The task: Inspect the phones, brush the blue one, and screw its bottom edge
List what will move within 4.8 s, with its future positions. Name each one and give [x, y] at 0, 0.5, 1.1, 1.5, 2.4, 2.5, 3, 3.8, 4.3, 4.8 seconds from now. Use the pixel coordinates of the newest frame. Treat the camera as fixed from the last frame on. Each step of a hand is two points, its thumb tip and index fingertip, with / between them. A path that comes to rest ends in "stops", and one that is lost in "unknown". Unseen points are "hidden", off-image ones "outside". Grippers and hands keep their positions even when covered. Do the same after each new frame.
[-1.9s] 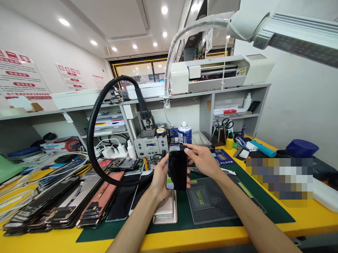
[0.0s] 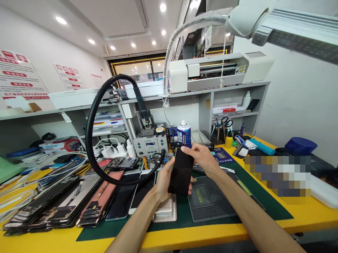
black-screen smartphone: [181, 171] [181, 172] [168, 158] [166, 158] [167, 160] [168, 160] [173, 163] [177, 167] [166, 160] [162, 158]
left hand: [176, 157]/[196, 172] [173, 155]/[192, 167] [161, 151]/[173, 148] [158, 152]/[169, 149] [159, 151]/[172, 153] [159, 151]/[172, 152] [166, 153]/[180, 156] [171, 154]/[186, 161] [158, 150]/[168, 148] [153, 150]/[167, 149]
right hand: [182, 147]/[195, 155] [178, 150]/[185, 154] [163, 179]/[172, 166] [163, 181]/[170, 163] [179, 180]/[173, 148] [178, 180]/[176, 143] [180, 165]/[179, 142] [186, 143]/[185, 151] [172, 162]/[180, 174] [176, 188]/[175, 174]

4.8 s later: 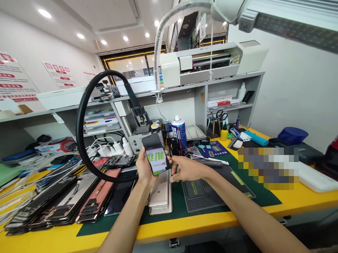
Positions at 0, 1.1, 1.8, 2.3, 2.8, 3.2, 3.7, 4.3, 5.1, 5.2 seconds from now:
left hand: [147, 147]/[161, 145] [142, 148]/[157, 146] [142, 148]/[156, 146] [141, 149]/[155, 145] [140, 148]/[155, 146] [141, 148]/[156, 146] stops
right hand: [170, 182]/[170, 169] [165, 153]/[169, 160] [167, 151]/[171, 163] [162, 161]/[171, 168] [166, 156]/[170, 171] [162, 160]/[171, 170] [155, 169]/[165, 158] [154, 170]/[164, 161] [162, 164]/[169, 170] [163, 164]/[171, 170]

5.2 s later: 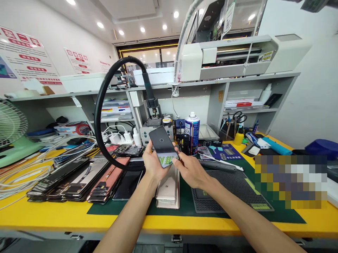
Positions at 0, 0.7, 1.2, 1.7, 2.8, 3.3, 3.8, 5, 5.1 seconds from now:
black-screen smartphone: [164, 146] [166, 146] [166, 147] [170, 148] [172, 150] [177, 151] stops
left hand: [155, 139]/[169, 138] [155, 139]/[171, 139] [156, 139]/[172, 140] [159, 140]/[174, 141] [163, 141]/[175, 141] [169, 143]/[183, 142] stops
right hand: [174, 159]/[182, 166] [167, 163]/[174, 164] [178, 154]/[185, 169] [170, 163]/[175, 143] [180, 148]/[179, 156] [170, 157]/[179, 152] [179, 147]/[185, 158] [181, 150]/[188, 160] [178, 152]/[186, 159]

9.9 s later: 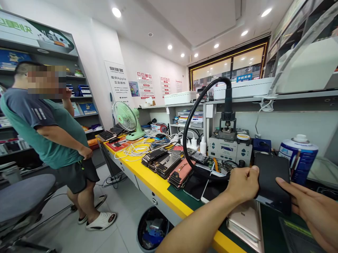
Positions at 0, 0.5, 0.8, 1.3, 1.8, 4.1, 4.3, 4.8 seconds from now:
black-screen smartphone: [271, 183] [273, 182] [274, 181] [270, 182] [268, 182] [266, 188] stops
left hand: [257, 166]/[250, 183] [270, 172]/[254, 183] [262, 166]/[251, 181] [277, 176]/[261, 171] [260, 166]/[253, 175] [245, 159]/[245, 179] [246, 159]/[245, 178] [248, 160]/[240, 174]

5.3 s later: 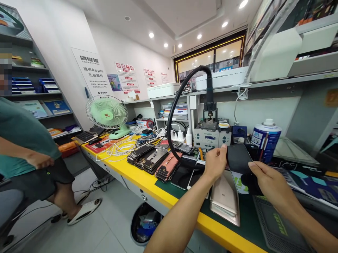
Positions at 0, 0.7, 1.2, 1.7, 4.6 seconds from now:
left hand: [226, 145]/[226, 160] [223, 142]/[222, 159] [227, 145]/[221, 160] [223, 144]/[226, 162] [87, 169]/[89, 168]
right hand: [247, 162]/[244, 168] [247, 160]/[247, 171] [246, 162]/[250, 174] [249, 160]/[248, 170] [254, 162]/[248, 163]

